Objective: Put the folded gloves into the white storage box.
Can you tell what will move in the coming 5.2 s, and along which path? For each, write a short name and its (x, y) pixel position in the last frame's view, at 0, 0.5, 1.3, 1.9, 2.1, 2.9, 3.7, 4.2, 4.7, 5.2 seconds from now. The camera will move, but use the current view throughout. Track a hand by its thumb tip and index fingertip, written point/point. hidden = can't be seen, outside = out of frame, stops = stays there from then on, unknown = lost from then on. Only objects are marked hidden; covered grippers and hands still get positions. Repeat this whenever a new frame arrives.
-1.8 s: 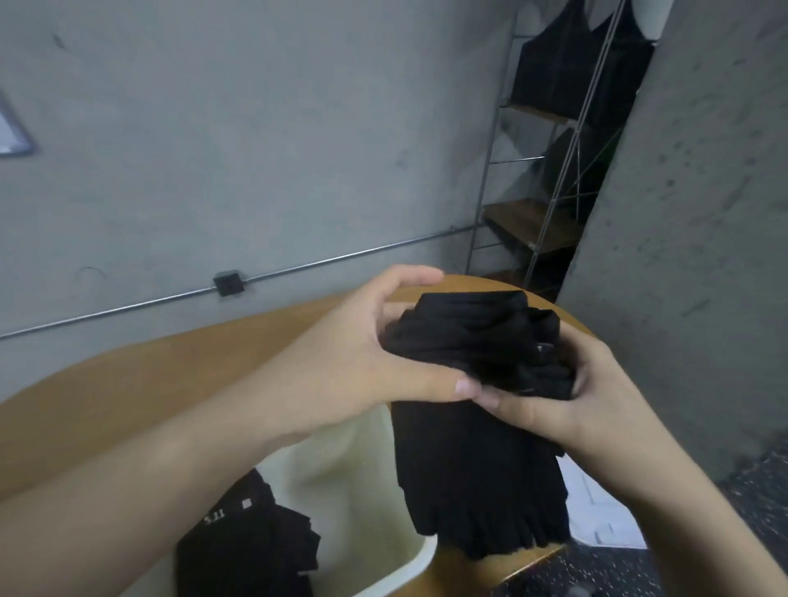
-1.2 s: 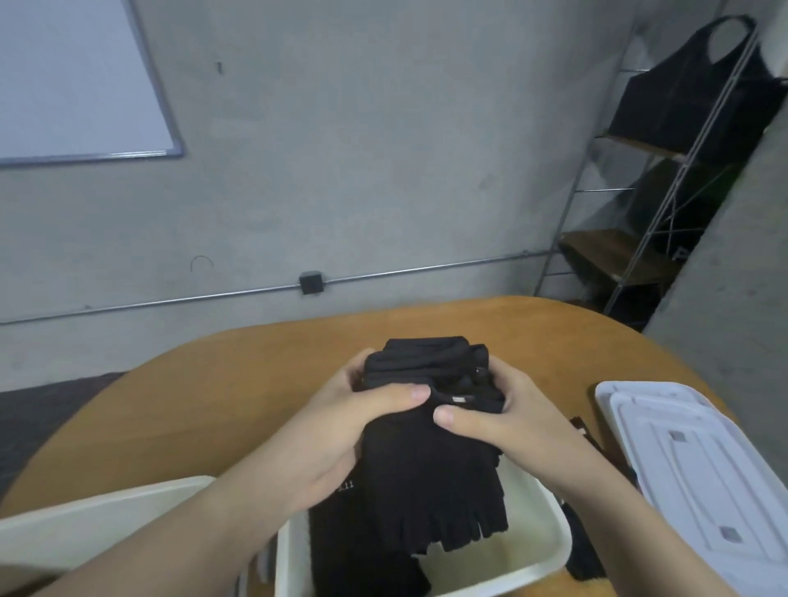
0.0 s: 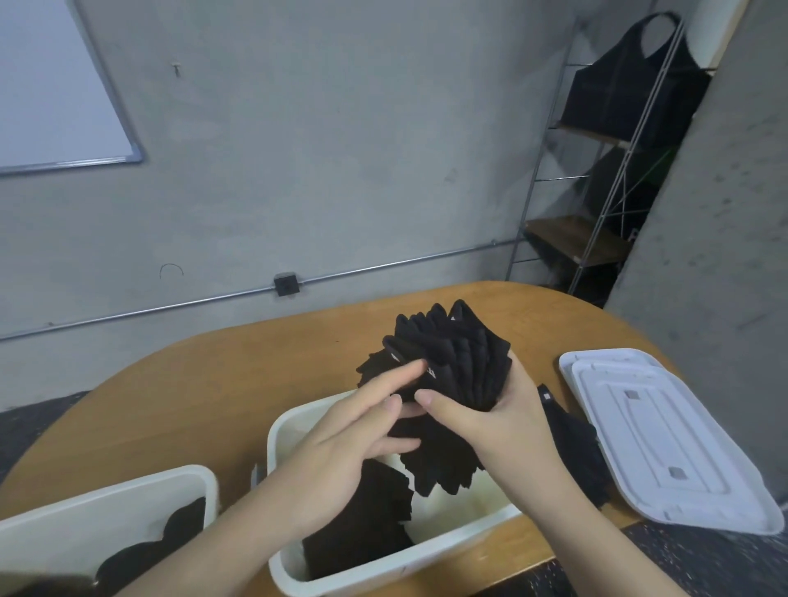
stack of black fingerless gloves: (440, 388) (442, 444) (438, 442) (447, 472) (446, 480) (451, 483) (454, 460) stops
stack of black fingerless gloves: (575, 446) (575, 446) (575, 446) (575, 446) (575, 446) (575, 446) (563, 428) (563, 424) (568, 424) (627, 376)
left hand: (398, 397)/(424, 363) (421, 432)/(422, 318) (428, 413)/(420, 375) (433, 438)/(435, 419) (440, 444)/(440, 426) (436, 488)/(443, 420) (544, 414)/(520, 389) (536, 429)/(528, 424) (554, 427)/(550, 425) (566, 391)/(581, 366)
right hand: (424, 403)/(445, 356) (433, 423)/(429, 380) (453, 465)/(458, 363) (478, 478)/(470, 424) (477, 476)/(470, 425) (473, 467)/(479, 395) (556, 432)/(572, 409) (545, 448)/(568, 419) (549, 445)/(573, 417) (571, 396)/(600, 336)

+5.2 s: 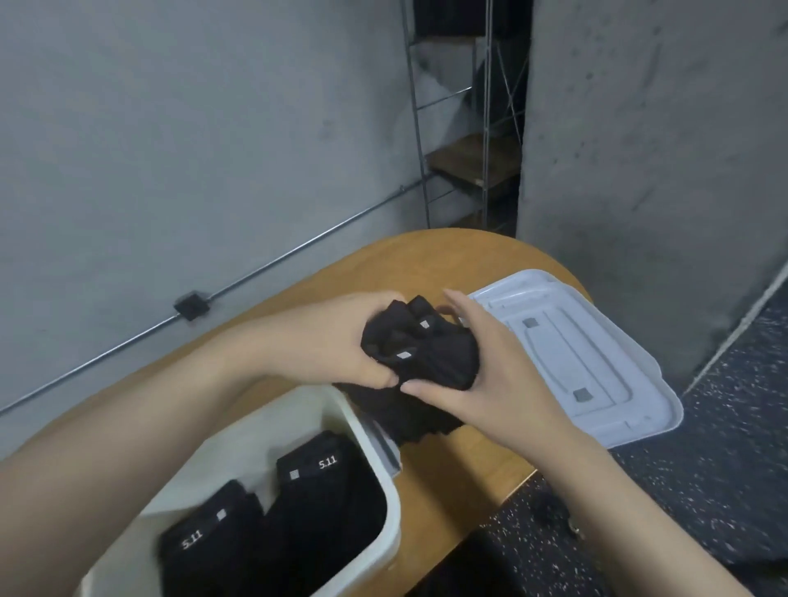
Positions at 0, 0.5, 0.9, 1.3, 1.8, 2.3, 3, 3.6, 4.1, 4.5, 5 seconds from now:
stack of black fingerless gloves: (412, 367) outside outside outside outside outside outside outside outside outside hidden
white lid with grey handle: (564, 361) (564, 361) (564, 361) (564, 361) (564, 361) (564, 361) (564, 361) (564, 361) (566, 340) (471, 200) (286, 440)
left hand: (398, 380)/(407, 345) (144, 553)/(149, 462) outside outside/(67, 570) outside/(145, 530) outside/(186, 495) (186, 590)/(191, 499) (373, 535)/(376, 492) (412, 507)/(405, 456) (283, 452)/(234, 374) (123, 495)/(134, 534)
right hand: (403, 385)/(435, 294) (190, 531)/(216, 516) outside outside/(109, 590) (169, 569)/(184, 550) outside/(191, 509) (270, 534)/(276, 483) (563, 465)/(541, 438) (597, 424)/(560, 398) (668, 268)/(641, 279) (368, 356)/(355, 350)

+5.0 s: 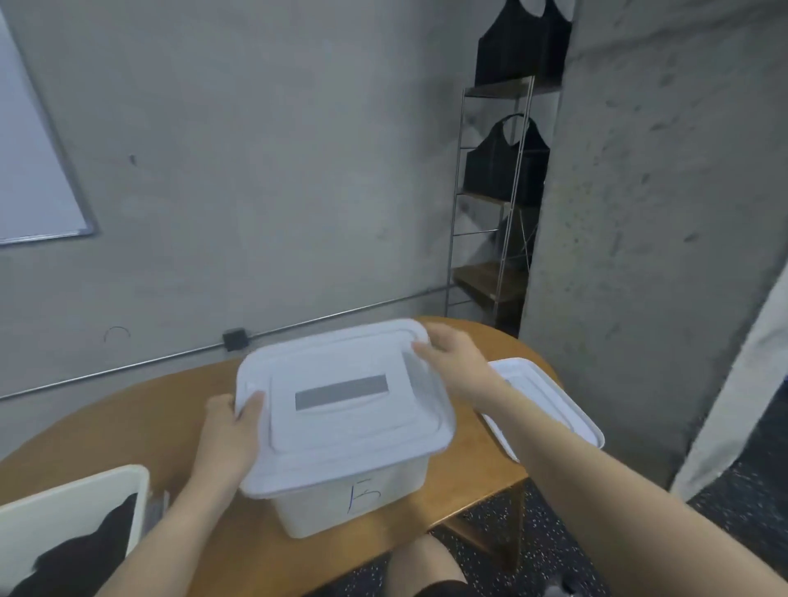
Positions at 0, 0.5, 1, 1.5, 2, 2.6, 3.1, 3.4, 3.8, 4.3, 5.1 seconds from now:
white lid with grey handle: (343, 400) (345, 429) (344, 425) (348, 424) (350, 423) (358, 414) (370, 379) stops
white lid with grey handle: (544, 404) (544, 404) (544, 404) (544, 404) (544, 404) (544, 404) (544, 404) (544, 404) (540, 405) (407, 247) outside
white storage box marked B: (348, 474) (348, 474) (348, 474) (348, 474) (351, 472) (360, 464) (375, 425) stops
left hand: (259, 392)/(253, 420) (255, 444)/(251, 455) (266, 426)/(258, 434) (270, 443)/(267, 452) (270, 441)/(252, 433) (276, 433)/(266, 423) (302, 399)/(290, 398) (306, 395)/(294, 397) (302, 415)/(301, 412) (263, 360)/(252, 332) outside
right hand: (416, 344)/(408, 342) (414, 374)/(413, 359) (408, 371)/(411, 384) (409, 397)/(420, 409) (414, 395)/(425, 411) (414, 383)/(423, 394) (480, 411)/(497, 405) (527, 494)/(516, 452) (561, 462)/(547, 446) (481, 277)/(493, 310) (54, 369)/(41, 375)

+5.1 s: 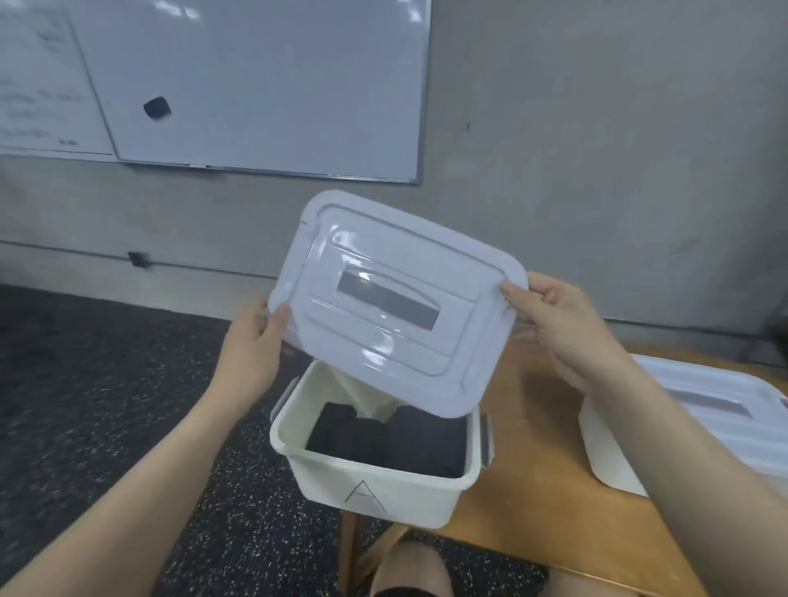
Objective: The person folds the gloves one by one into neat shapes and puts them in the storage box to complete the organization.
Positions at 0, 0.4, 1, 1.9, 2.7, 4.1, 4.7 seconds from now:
white lid with grey handle: (394, 302) (384, 389) (385, 412) (432, 414) (464, 400) (734, 335) (729, 323)
white storage box marked A: (382, 446) (382, 446) (382, 446) (426, 462) (458, 447) (729, 401) (725, 385)
left hand: (282, 302)/(291, 302) (292, 382)/(285, 410) (280, 417)/(272, 451) (352, 417)/(350, 411) (399, 406)/(389, 394) (646, 318)/(657, 332) (659, 313)/(648, 334)
right hand: (505, 287)/(487, 287) (468, 355)/(483, 380) (461, 372)/(477, 398) (513, 429)/(511, 434) (546, 410)/(543, 409) outside outside

